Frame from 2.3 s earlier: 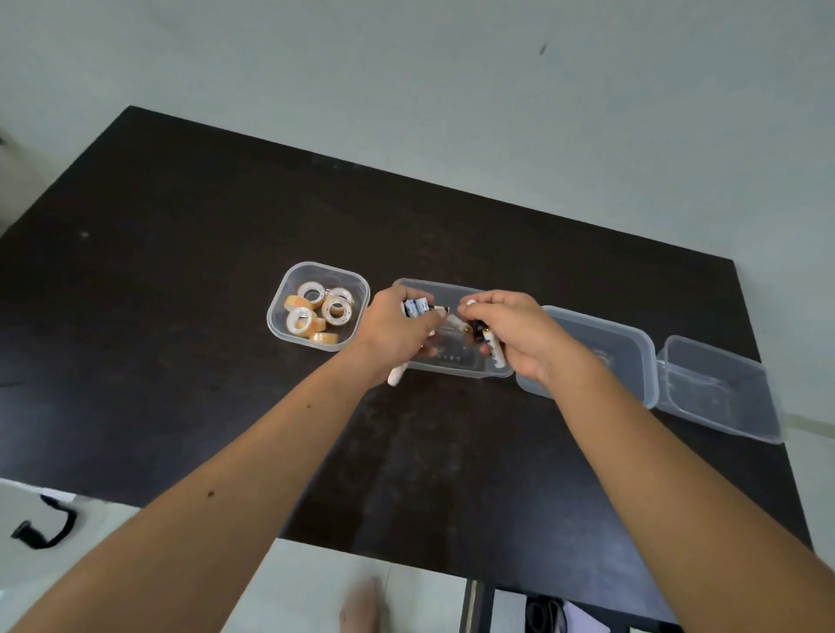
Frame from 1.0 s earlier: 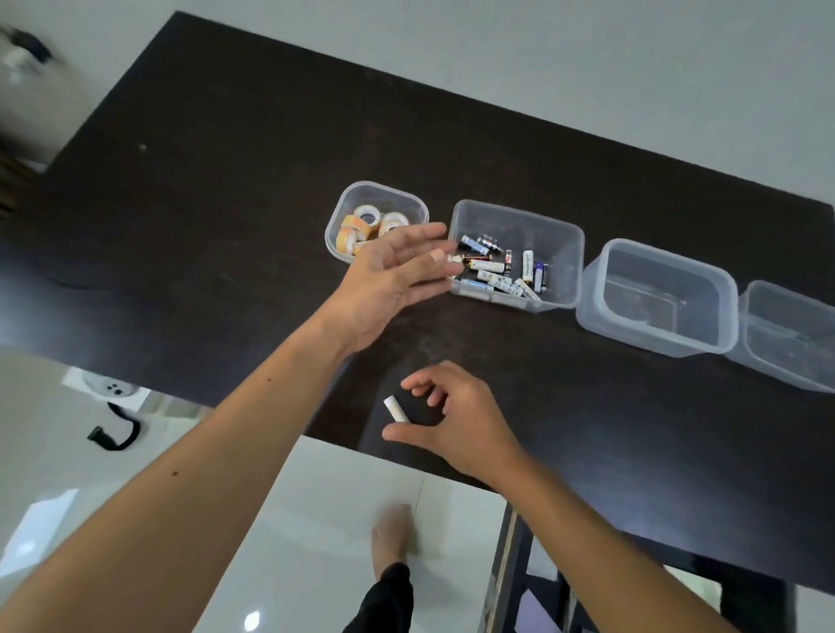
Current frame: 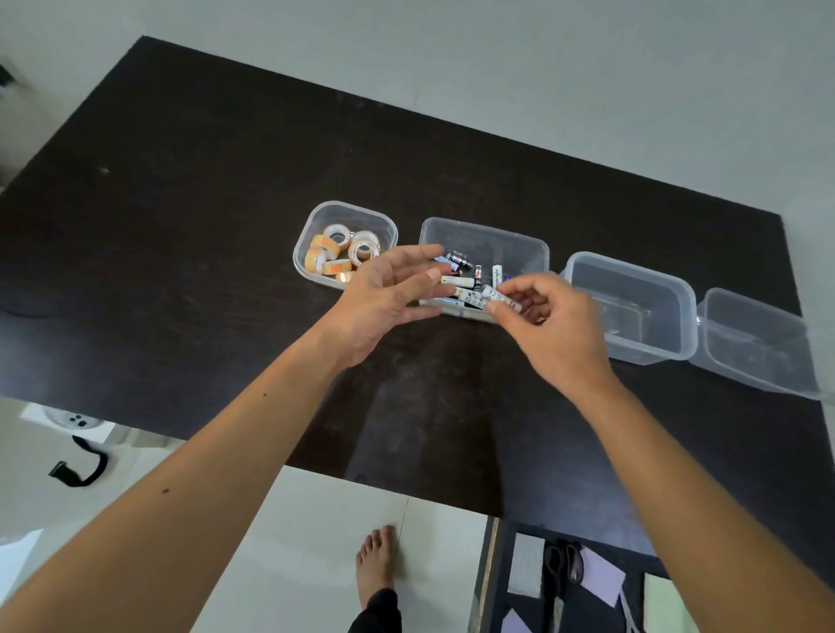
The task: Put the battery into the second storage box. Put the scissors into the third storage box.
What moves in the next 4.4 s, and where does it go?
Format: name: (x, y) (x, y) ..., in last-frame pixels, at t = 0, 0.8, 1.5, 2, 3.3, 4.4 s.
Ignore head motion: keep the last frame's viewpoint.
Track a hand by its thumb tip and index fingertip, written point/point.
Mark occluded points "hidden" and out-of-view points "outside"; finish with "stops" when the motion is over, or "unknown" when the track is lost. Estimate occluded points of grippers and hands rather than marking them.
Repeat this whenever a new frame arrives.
black and grey handled scissors: hidden (560, 585) (560, 585) (557, 589) (634, 613) (575, 341)
black handled scissors: hidden outside outside outside (760, 632) (645, 302)
left hand: (433, 279)/(438, 258) (548, 497)/(550, 463) outside/(559, 595) (566, 626)/(545, 589) (627, 609)/(620, 608) (546, 319)/(559, 328)
right hand: (491, 307)/(498, 292) (622, 539)/(624, 525) outside/(642, 630) outside/(632, 615) (765, 632)/(761, 598) (674, 303)/(661, 295)

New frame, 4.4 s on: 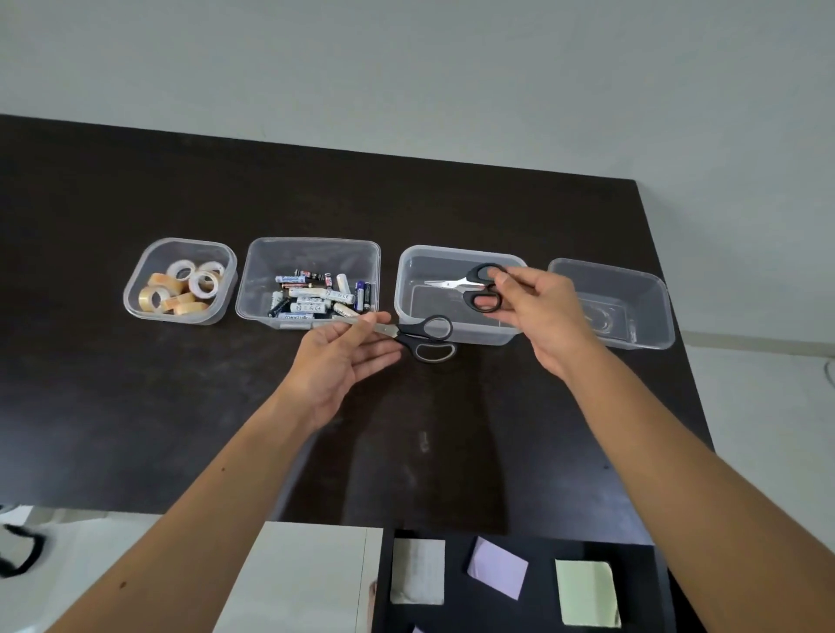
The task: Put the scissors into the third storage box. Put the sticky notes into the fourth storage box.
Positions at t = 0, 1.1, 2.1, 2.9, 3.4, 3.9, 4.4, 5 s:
black and grey handled scissors: (404, 334) (468, 305) hidden hidden hidden hidden hidden hidden
white patterned sticky note pad: (419, 570) (419, 570) (419, 570) (434, 573) (437, 580) (446, 596) (459, 601) (478, 595)
green sticky note pad: (587, 593) (587, 593) (587, 593) (565, 608) (561, 611) (564, 627) (561, 623) (535, 610)
left hand: (371, 318)/(390, 324) (430, 269)/(426, 282) (474, 600)/(471, 569) (443, 610)/(442, 551) (457, 615)/(429, 541) (466, 631)/(445, 565) (460, 609)/(462, 571) (479, 625)/(472, 566)
right hand: (497, 281)/(489, 275) (563, 297)/(550, 285) (603, 611)/(590, 587) (575, 616)/(561, 555) (565, 623)/(560, 573) outside/(562, 593) (562, 621)/(554, 581) (553, 601)/(548, 573)

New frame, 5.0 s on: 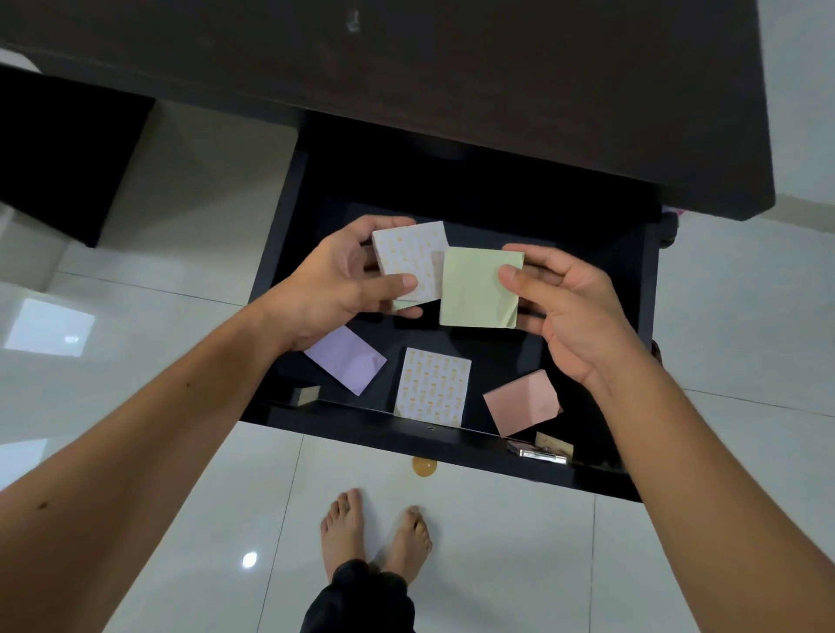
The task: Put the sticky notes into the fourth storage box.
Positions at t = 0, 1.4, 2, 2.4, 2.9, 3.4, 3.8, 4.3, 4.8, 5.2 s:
white patterned sticky note pad: (411, 262) (413, 252) (415, 250) (426, 268) (429, 270) (426, 264) (425, 262) (425, 263) (427, 257) (419, 252)
green sticky note pad: (480, 287) (417, 259) (416, 259) (415, 274) (427, 274) (426, 268) (426, 266) (424, 267) (428, 261) (422, 257)
orange patterned sticky note pad: (433, 386) (432, 386) (464, 323) (453, 268) (433, 274) (429, 269) (429, 266) (429, 267) (431, 267) (422, 265)
pink sticky note pad: (522, 402) (522, 402) (522, 402) (522, 402) (522, 402) (520, 406) (531, 410) (513, 250) (450, 244) (434, 243)
left hand: (407, 290)/(409, 237) (399, 269)/(404, 217) (400, 265)/(406, 204) (413, 262)/(430, 227) (416, 279)/(426, 225) (413, 271)/(421, 222) (410, 269)/(418, 221) (408, 272)/(418, 225) (414, 275)/(421, 188) (415, 275)/(420, 211)
right hand: (504, 275)/(505, 253) (453, 389)/(450, 351) (499, 316)/(495, 293) (482, 258)/(482, 234) (475, 253)/(477, 233) (512, 406)/(491, 376) (522, 408)/(500, 396) (526, 260)/(496, 215) (466, 245)/(480, 213) (457, 238)/(479, 232)

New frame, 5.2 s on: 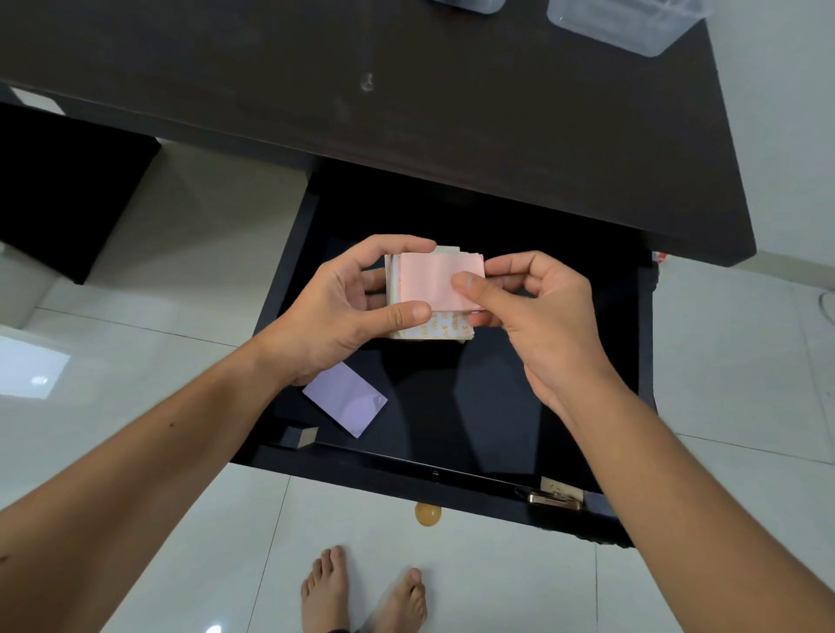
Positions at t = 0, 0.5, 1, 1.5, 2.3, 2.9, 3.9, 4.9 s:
white patterned sticky note pad: (427, 291) (344, 223) (313, 235) (315, 236) (371, 253) (370, 252) (380, 262) (430, 225)
green sticky note pad: (429, 295) (349, 227) (316, 240) (320, 241) (374, 257) (373, 256) (383, 266) (436, 228)
orange patterned sticky note pad: (431, 303) (347, 244) (317, 257) (319, 260) (377, 272) (376, 270) (382, 280) (435, 248)
pink sticky note pad: (440, 282) (347, 212) (298, 228) (307, 231) (368, 240) (374, 242) (386, 250) (446, 209)
purple sticky note pad: (346, 398) (346, 398) (346, 391) (376, 379) (406, 240) (392, 236) (403, 250) (460, 215)
purple sticky note pad: (473, 314) (473, 314) (473, 314) (473, 314) (473, 314) (446, 310) (511, 246) (467, 210)
left hand: (423, 313)/(427, 252) (341, 254)/(339, 186) (307, 266)/(306, 204) (306, 269)/(309, 205) (365, 278)/(365, 193) (361, 284)/(360, 207) (381, 301)/(376, 218) (442, 228)/(429, 188)
right hand: (463, 278)/(483, 273) (401, 375)/(398, 361) (344, 427)/(355, 370) (385, 379)/(387, 354) (436, 225)/(452, 214) (459, 320)/(469, 294) (539, 246)/(528, 198) (476, 213)/(507, 188)

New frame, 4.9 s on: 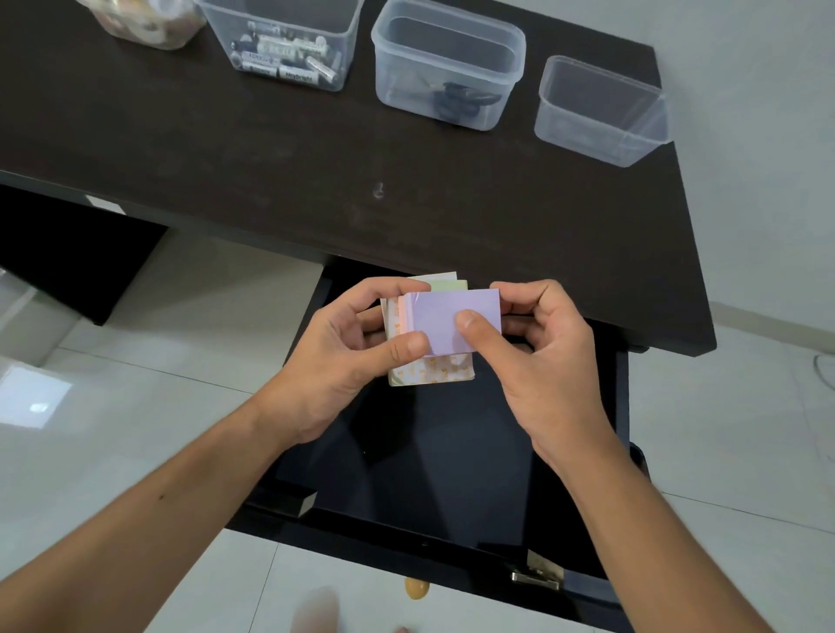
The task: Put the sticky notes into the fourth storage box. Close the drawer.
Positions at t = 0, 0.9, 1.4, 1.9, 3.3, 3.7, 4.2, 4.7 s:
white patterned sticky note pad: (425, 326) (583, 202) (656, 32) (616, 93) (598, 118) (598, 118) hidden hidden
green sticky note pad: (431, 329) (585, 204) (657, 34) (618, 94) (601, 115) (601, 115) hidden hidden
orange patterned sticky note pad: (429, 346) (575, 224) (649, 49) (616, 103) (602, 114) (602, 114) hidden hidden
pink sticky note pad: (437, 324) (593, 205) (664, 29) (621, 85) (608, 104) (608, 104) hidden hidden
purple sticky note pad: (450, 322) (606, 203) (675, 25) (625, 81) (612, 102) (612, 102) hidden hidden
purple sticky note pad: (455, 321) (600, 212) (667, 42) (619, 93) (603, 113) stops
black drawer: (444, 450) (444, 450) (444, 450) (444, 450) (444, 450) (444, 450) (444, 450) (451, 384)
left hand: (433, 340)/(426, 294) (579, 201)/(546, 175) (646, 21)/(658, 1) (605, 82)/(611, 87) (584, 78)/(570, 33) (493, 240)/(483, 206) (365, 576)/(373, 487) (356, 568)/(357, 527)
right hand: (465, 317)/(491, 295) (634, 208)/(624, 172) (702, 22)/(684, 38) (641, 78)/(628, 85) (664, 115)/(682, 91) (586, 319)/(595, 279) outside/(483, 542) (466, 600)/(485, 559)

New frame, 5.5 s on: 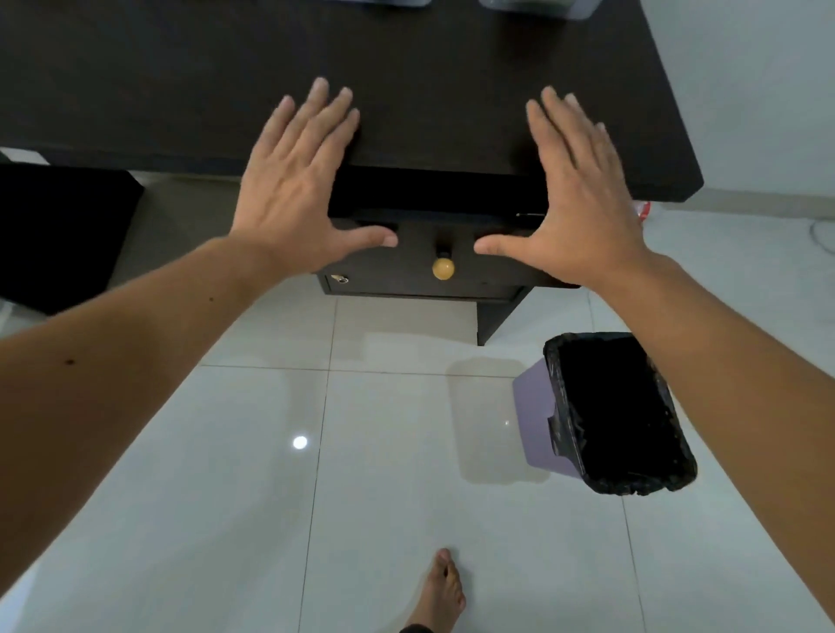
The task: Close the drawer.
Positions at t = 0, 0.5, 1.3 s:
black drawer: (444, 228) (443, 210) (443, 207)
left hand: (398, 232)/(344, 109) (357, 174)/(353, 132) (362, 183)/(350, 128)
right hand: (474, 236)/(536, 109) (494, 190)/(527, 133) (499, 195)/(528, 125)

